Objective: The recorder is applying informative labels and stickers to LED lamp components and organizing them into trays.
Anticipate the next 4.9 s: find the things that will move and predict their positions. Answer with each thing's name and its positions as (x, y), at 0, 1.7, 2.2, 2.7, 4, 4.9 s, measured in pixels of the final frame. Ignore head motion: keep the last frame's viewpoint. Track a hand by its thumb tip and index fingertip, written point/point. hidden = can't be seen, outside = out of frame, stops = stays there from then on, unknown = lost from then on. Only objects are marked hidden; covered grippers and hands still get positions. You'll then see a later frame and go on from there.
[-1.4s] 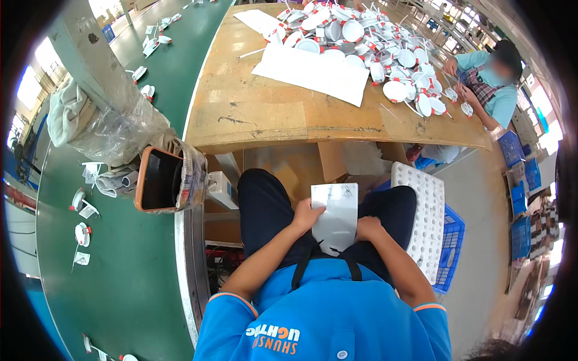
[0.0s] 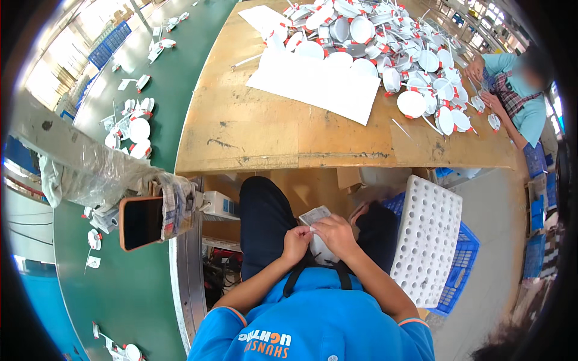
long white paper sheet: (314, 85) (307, 84) (308, 87) (450, 194) (418, 260) (418, 260)
left hand: (310, 232)/(312, 231) (297, 203)/(302, 190) unknown
right hand: (317, 231)/(316, 227) (332, 123)/(342, 106) (344, 93)/(354, 81) (443, 234)/(442, 233) (317, 223)/(315, 216) (325, 212)/(324, 211)

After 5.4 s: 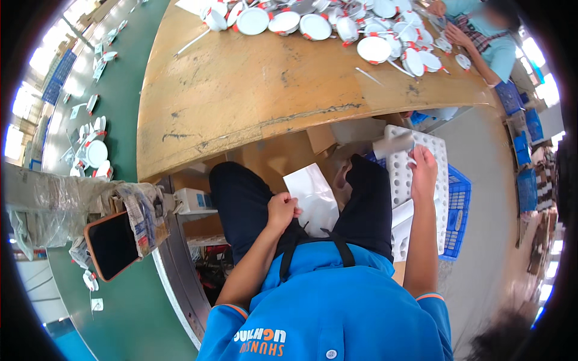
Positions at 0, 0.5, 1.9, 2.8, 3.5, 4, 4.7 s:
glossy white label backing sheet: (312, 197) (334, 142) hidden hidden hidden hidden hidden
printed silver label sticker: (394, 144) hidden (360, 184) (326, 197) (334, 170) (364, 174) hidden
white LED downlight with red clips: (215, 19) (215, 19) (215, 19) (215, 19) (215, 19) (215, 19) (210, 30)
left hand: (295, 198)/(297, 202) (301, 121)/(301, 120) (336, 200)/(336, 200) (299, 208)/(298, 211) (311, 200)/(309, 199) (256, 113)/(257, 104) (195, 24)/(200, 25)
right hand: (417, 148)/(411, 147) (414, 207)/(411, 208) (346, 208)/(350, 203) (350, 191)/(342, 179) (337, 189)/(325, 187) (376, 202)/(378, 202) (399, 193)/(404, 188)

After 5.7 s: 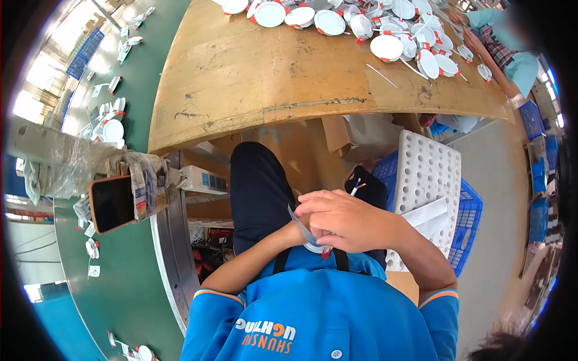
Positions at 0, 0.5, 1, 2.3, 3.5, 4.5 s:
printed silver label sticker: (302, 226) (326, 206) (272, 180) (282, 201) (288, 197) (287, 197)
white LED downlight with red clips: (317, 245) (323, 229) (297, 217) (278, 238) stops
left hand: (342, 223)/(345, 214) (338, 215)/(340, 211) (309, 196)/(308, 187) (286, 217)/(291, 209) stops
right hand: (320, 238)/(323, 234) (343, 214)/(346, 209) (280, 178)/(280, 175) (296, 202)/(296, 186) (303, 199)/(305, 186) (302, 198)/(305, 186)

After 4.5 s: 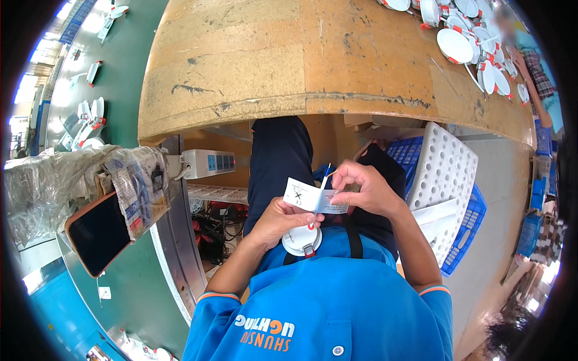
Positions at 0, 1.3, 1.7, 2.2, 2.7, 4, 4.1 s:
printed silver label sticker: (316, 198) (315, 204) (343, 212) (341, 212) (323, 194) stops
white LED downlight with red clips: (302, 239) (306, 240) (312, 236) (320, 232) (319, 227) stops
left hand: (314, 218)/(319, 207) (311, 208)/(315, 212) (322, 209)/(330, 206) (316, 215)/(320, 204) (304, 205)/(311, 196) stops
right hand: (335, 202)/(338, 186) (351, 210)/(334, 176) (345, 203)/(342, 196) (339, 196)/(340, 189) (363, 196)/(360, 183) (342, 196)/(342, 196) (341, 195)/(341, 195)

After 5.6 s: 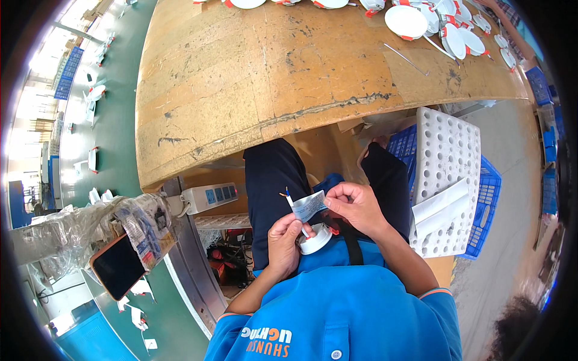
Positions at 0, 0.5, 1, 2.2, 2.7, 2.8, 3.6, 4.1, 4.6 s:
white LED downlight with red clips: (315, 237) (316, 239) (318, 240) (330, 248) (329, 243) stops
left hand: (295, 221)/(302, 214) (297, 221)/(305, 216) (298, 222)/(302, 213) (310, 232)/(306, 191) (304, 212)/(307, 204) (303, 212)/(306, 208) (311, 208)/(309, 190) (311, 207)/(312, 201) (301, 208)/(308, 202)
right hand: (326, 202)/(327, 202) (327, 199)/(329, 195) (326, 199)/(322, 189) (332, 226)/(326, 222) (330, 223)/(326, 220) (331, 222)/(326, 220) (325, 223)/(322, 220) stops

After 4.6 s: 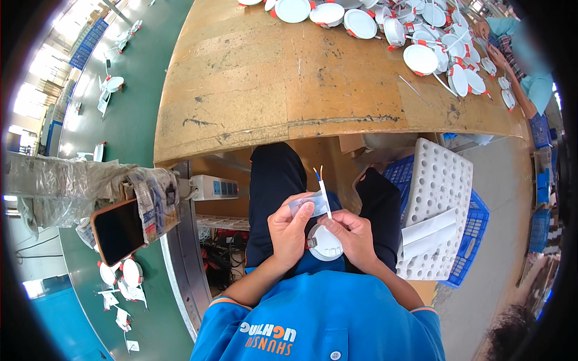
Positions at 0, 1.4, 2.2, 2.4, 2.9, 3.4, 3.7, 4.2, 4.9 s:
printed silver label sticker: (309, 205) (304, 208) (303, 206) (303, 207) (306, 206) (311, 202) (298, 208) (290, 223) (307, 232)
white LED downlight with red clips: (325, 242) (326, 242) (326, 241) (326, 241) (325, 241) (323, 242) (295, 246) (268, 258) (276, 256)
left hand: (309, 205)/(315, 202) (314, 212)/(317, 207) (318, 205)/(318, 201) (316, 205)/(317, 202) (299, 206)/(307, 202) (323, 217)/(325, 209) (309, 222)/(312, 214) (290, 246)/(288, 246) (304, 233)/(305, 232)
right hand: (328, 222)/(323, 221) (325, 223)/(323, 219) (325, 223)/(324, 220) (325, 222)/(323, 219) (324, 223)/(323, 220) (329, 221)/(323, 220) (308, 228)/(298, 225) (349, 207)/(346, 201) (422, 112)/(424, 110)

